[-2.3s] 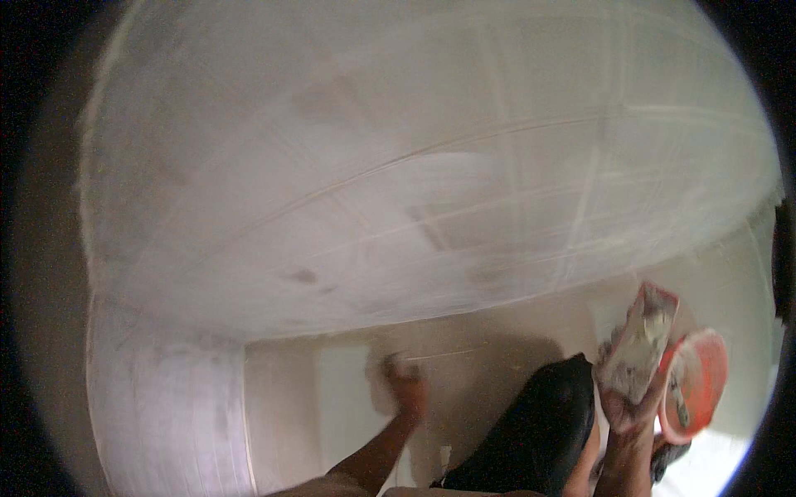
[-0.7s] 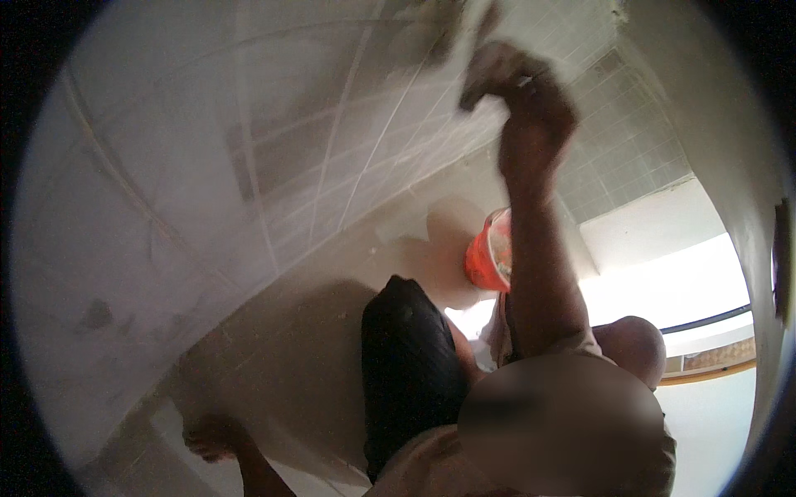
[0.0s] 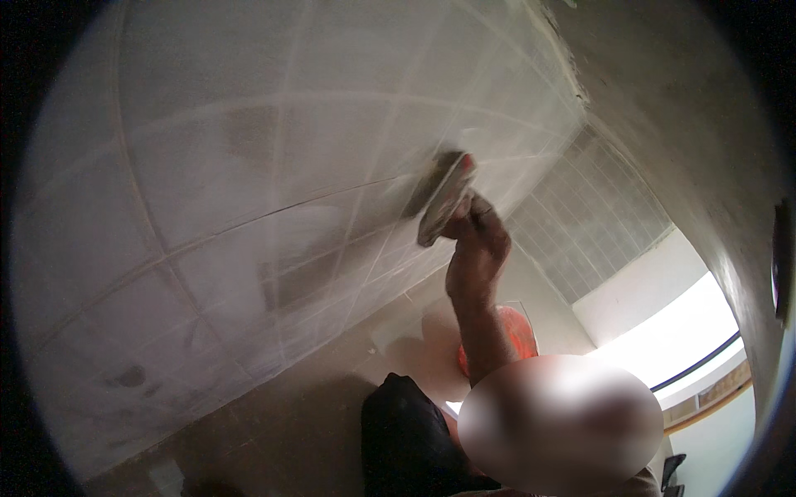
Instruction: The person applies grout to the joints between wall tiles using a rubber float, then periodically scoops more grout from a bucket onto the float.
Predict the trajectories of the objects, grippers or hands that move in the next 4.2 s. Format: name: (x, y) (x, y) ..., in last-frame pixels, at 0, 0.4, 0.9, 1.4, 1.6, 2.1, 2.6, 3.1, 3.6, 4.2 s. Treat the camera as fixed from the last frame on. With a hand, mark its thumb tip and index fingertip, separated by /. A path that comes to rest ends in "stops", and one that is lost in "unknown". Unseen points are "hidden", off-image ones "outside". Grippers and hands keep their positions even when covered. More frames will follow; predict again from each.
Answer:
red rubber grout float: (446, 200) (387, 222) (404, 184) (344, 231) (428, 224) (381, 242) (426, 218) (307, 253) (293, 262) (266, 292)
left hand: (206, 478)/(187, 487) (215, 483)/(199, 487) (207, 479)/(184, 488) (202, 479)/(181, 486) (210, 482)/(191, 491) (207, 485)/(185, 495) (215, 479)/(204, 486) (219, 480)/(202, 484) stops
right hand: (459, 205)/(454, 206) (425, 230)/(408, 229) (439, 201)/(421, 180) (387, 236)/(378, 218) (441, 229)/(437, 227) (406, 250)/(405, 243) (438, 227)/(434, 218) (355, 267)/(327, 263) (337, 264)/(322, 254) (312, 296)/(294, 299)

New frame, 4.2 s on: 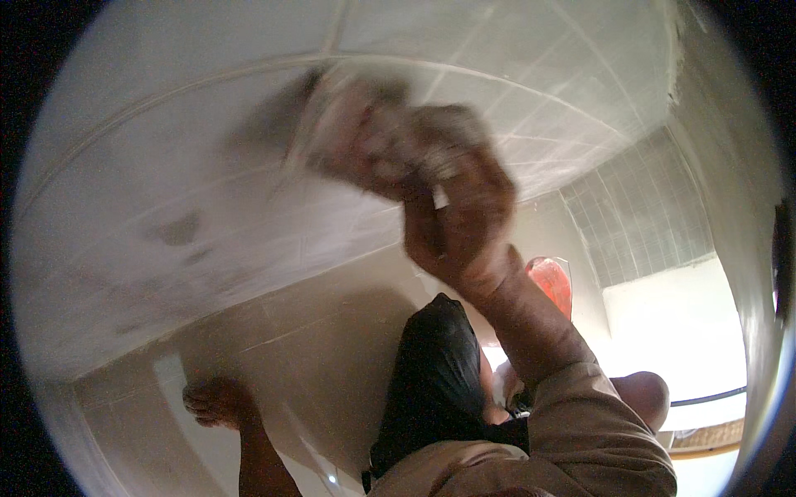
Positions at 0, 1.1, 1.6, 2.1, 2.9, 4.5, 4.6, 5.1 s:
red rubber grout float: (358, 133) (620, 98) (538, 131) (508, 149) (635, 88) hidden hidden hidden
left hand: (213, 377)/(189, 386) (207, 381)/(184, 391) (206, 392)/(187, 399) (196, 389)/(175, 399) (205, 374)/(183, 377) unknown
right hand: (416, 154)/(400, 145) (628, 108)/(628, 91) (550, 143)/(546, 136) (522, 155)/(517, 152) (633, 95)/(629, 80) unknown

